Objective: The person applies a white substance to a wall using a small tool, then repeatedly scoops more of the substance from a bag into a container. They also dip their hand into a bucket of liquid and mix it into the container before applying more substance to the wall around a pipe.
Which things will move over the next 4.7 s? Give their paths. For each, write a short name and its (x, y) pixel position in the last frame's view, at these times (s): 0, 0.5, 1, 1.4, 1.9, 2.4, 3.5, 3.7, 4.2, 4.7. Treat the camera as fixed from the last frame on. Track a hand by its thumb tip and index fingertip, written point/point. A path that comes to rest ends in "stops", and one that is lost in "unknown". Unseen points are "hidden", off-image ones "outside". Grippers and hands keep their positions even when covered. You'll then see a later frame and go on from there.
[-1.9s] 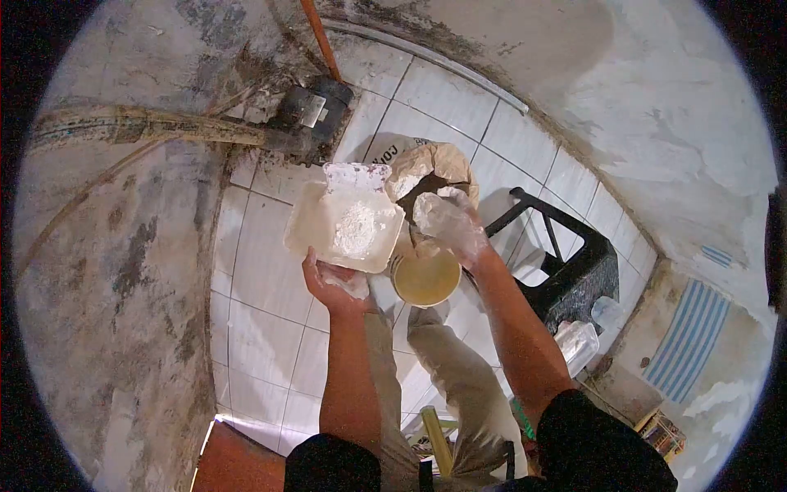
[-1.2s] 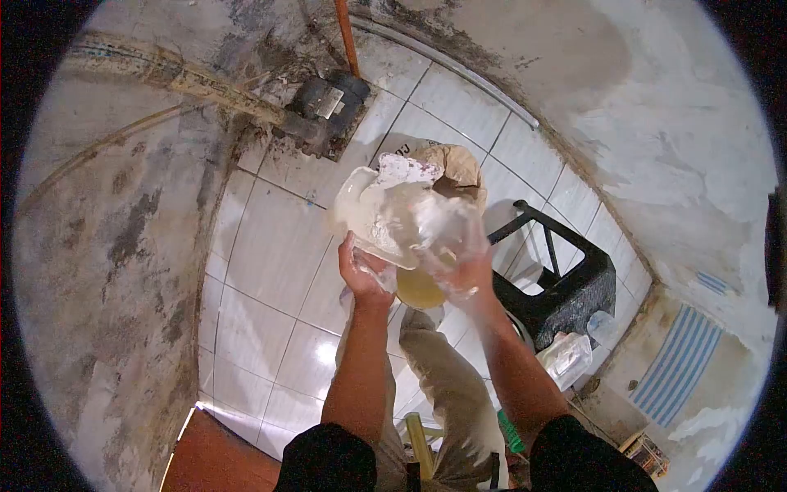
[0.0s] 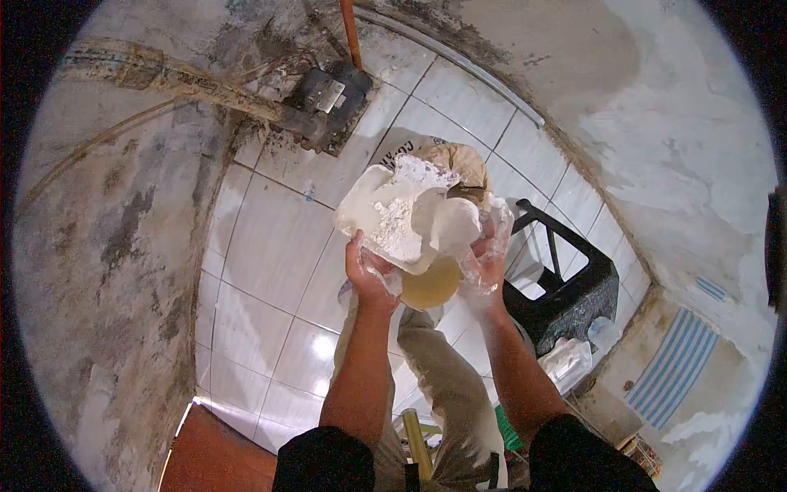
white rectangular plastic tray: (391, 219) (391, 220) (354, 233) (344, 242) (346, 242) (350, 242) (340, 242) (340, 240) (351, 235) (364, 238)
clear plastic scoop cup: (453, 225) (472, 214) (434, 213) (432, 211) (430, 210) hidden hidden hidden (422, 211) (435, 204)
flat plaster-coated scraper: (424, 175) (421, 178) (376, 189) (368, 198) (366, 199) (370, 201) (356, 199) (356, 196) (367, 192) (377, 194)
left hand: (357, 233)/(377, 211) (353, 234)/(374, 211) (314, 256)/(329, 230) (306, 266)/(318, 242) (306, 265)/(320, 240) (312, 265)/(323, 239) (303, 263)/(316, 239) (301, 261)/(315, 237) (313, 254)/(321, 232) (328, 258)/(338, 234)
right hand: (456, 242)/(484, 201) (467, 212)/(502, 188) (431, 214)/(448, 192) (441, 212)/(441, 181) (434, 216)/(428, 200) (425, 209)/(427, 206) (419, 199)/(427, 188) (408, 191)/(432, 180) (408, 190)/(411, 182) (419, 196)/(421, 189)

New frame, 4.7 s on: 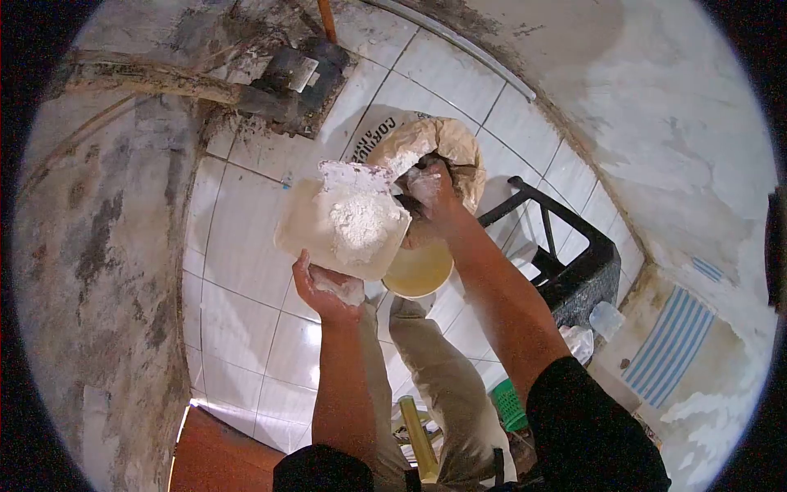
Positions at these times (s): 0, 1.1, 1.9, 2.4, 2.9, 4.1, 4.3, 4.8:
white rectangular plastic tray: (343, 229) (352, 229) (401, 261) (498, 334) (594, 428) hidden hidden hidden
clear plastic scoop cup: (422, 184) (403, 208) (452, 248) (583, 337) hidden hidden hidden hidden
flat plaster-coated scraper: (355, 178) (371, 169) (428, 212) (541, 310) (627, 397) hidden hidden hidden
left hand: (303, 255)/(314, 225) (318, 256)/(333, 225) (360, 282)/(378, 246) (460, 347)/(470, 314) (585, 453)/(587, 409) unknown
right hand: (403, 178)/(406, 169) (415, 239)/(440, 201) (490, 288)/(506, 252) (618, 370)/(619, 356) (629, 425)/(637, 405) unknown

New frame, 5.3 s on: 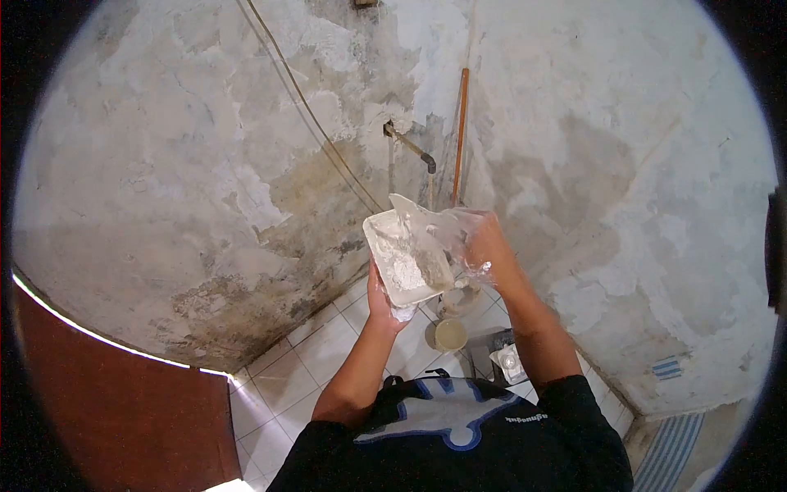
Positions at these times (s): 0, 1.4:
flat plaster-coated scraper: (414, 216) (456, 260)
right hand: (435, 242)/(438, 229) (469, 271)/(461, 249)

